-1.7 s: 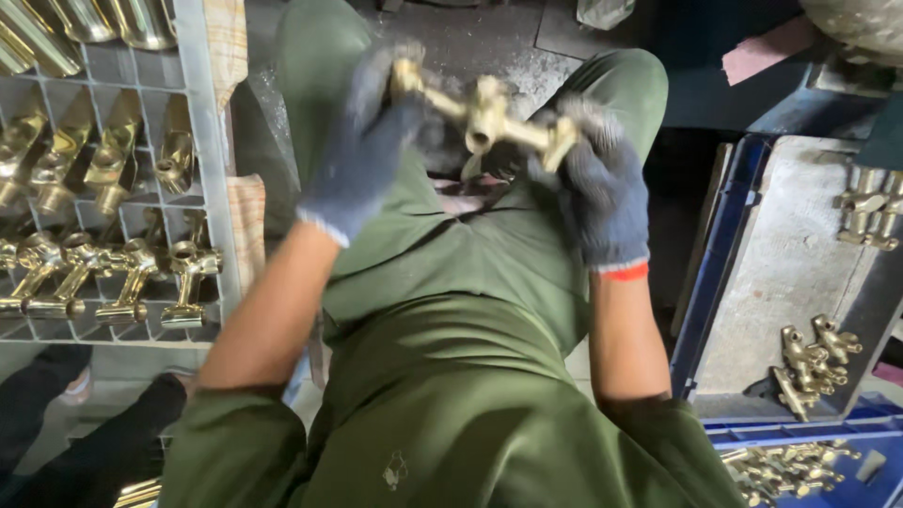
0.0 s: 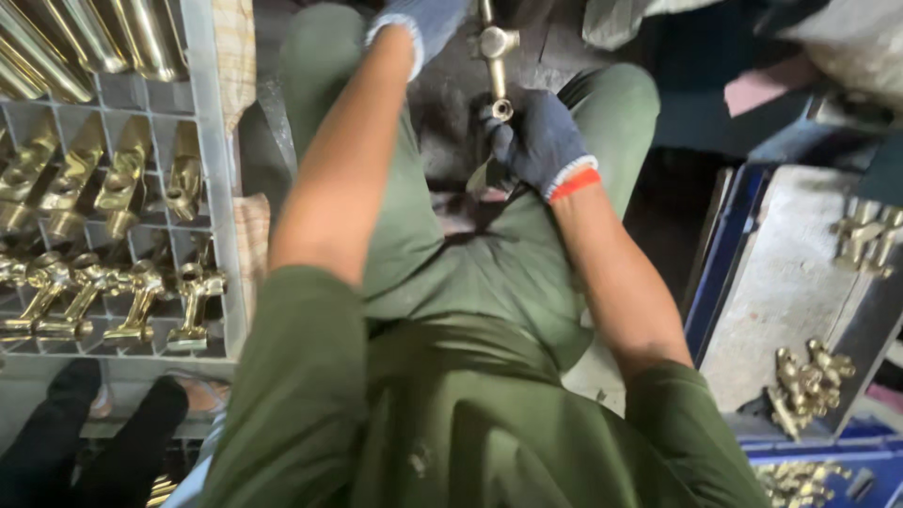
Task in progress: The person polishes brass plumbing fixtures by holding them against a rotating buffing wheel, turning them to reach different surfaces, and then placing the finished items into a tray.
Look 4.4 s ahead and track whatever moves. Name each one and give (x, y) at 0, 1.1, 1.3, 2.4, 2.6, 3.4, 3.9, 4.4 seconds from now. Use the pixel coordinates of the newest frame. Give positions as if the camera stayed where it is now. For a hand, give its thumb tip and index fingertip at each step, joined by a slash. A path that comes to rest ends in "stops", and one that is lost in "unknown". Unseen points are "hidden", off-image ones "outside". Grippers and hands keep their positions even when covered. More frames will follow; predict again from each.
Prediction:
cross-shaped brass faucet body: (494, 42) (530, 33) (528, 43) (525, 91) (528, 128) (511, 118) (544, 212) (519, 202)
right hand: (494, 124)/(482, 114) (575, 29)/outside outside (580, 50)/(558, 56) (615, 110)/(578, 109) (591, 127)/(576, 93) (570, 210)/(560, 156) (620, 235)/(594, 183)

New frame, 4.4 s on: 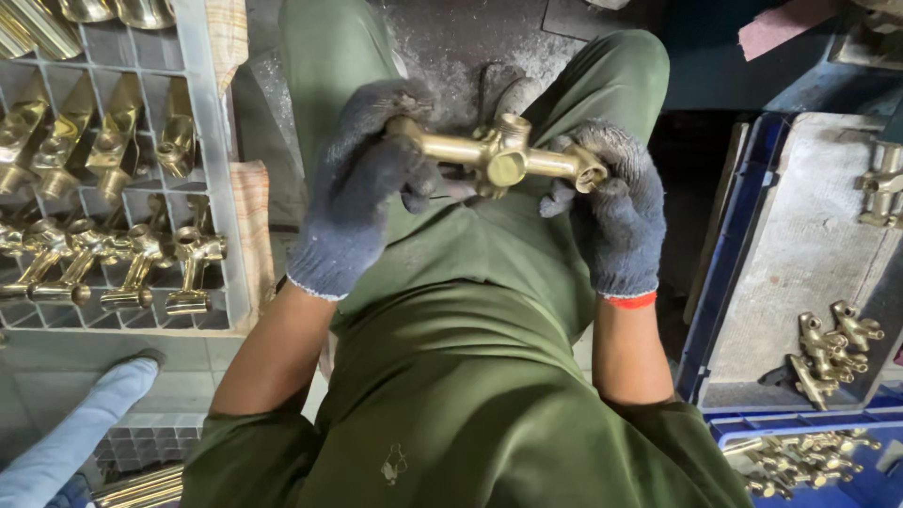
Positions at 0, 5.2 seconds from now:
cross-shaped brass faucet body: (504, 157) (474, 27)
left hand: (416, 147)/(421, 100) (391, 20)/(397, 4)

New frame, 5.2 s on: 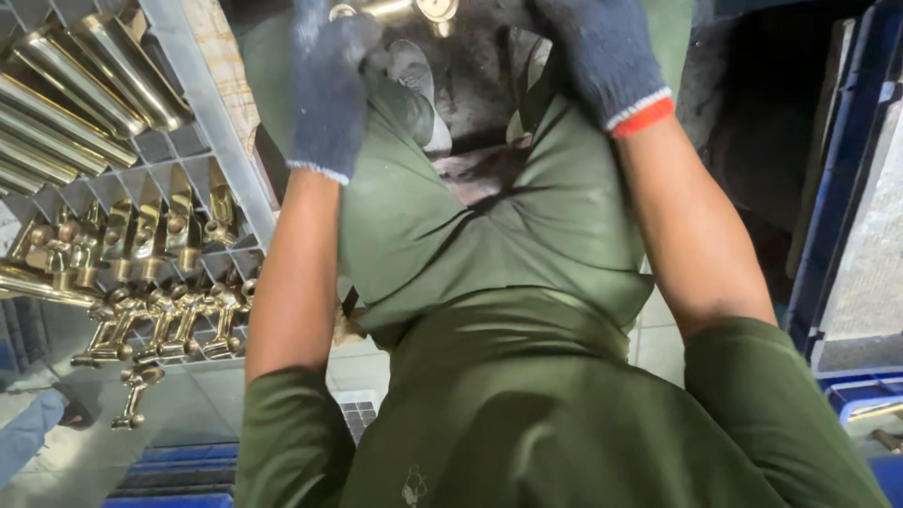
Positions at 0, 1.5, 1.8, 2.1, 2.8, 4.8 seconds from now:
cross-shaped brass faucet body: (436, 8) outside (427, 4) outside (499, 52) hidden
left hand: (346, 40)/(350, 19) outside outside outside/(349, 3) (418, 39)/outside (435, 25)/(435, 25)

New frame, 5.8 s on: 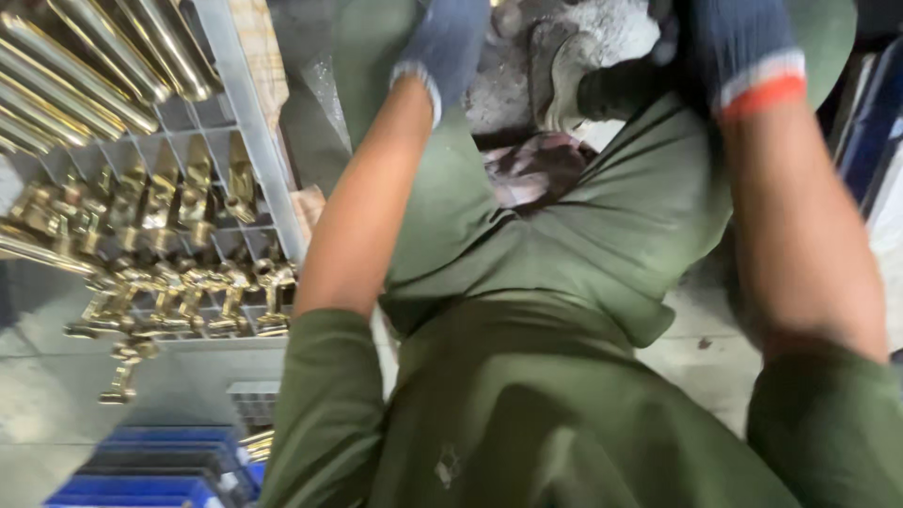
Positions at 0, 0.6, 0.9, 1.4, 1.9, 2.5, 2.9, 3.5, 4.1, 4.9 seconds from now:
cross-shaped brass faucet body: hidden outside outside outside outside outside (531, 88) (529, 152) (514, 198) (535, 198)
left hand: (477, 6)/(477, 7) outside outside/(491, 3) outside (493, 1)/outside outside (463, 25)/outside (469, 46)/(490, 13) (439, 74)/(507, 11) (453, 77)/(504, 38)
right hand: outside outside outside outside outside outside (593, 168)/(584, 145) (556, 249)/(575, 202) (523, 283)/(563, 249) (548, 298)/(598, 247)

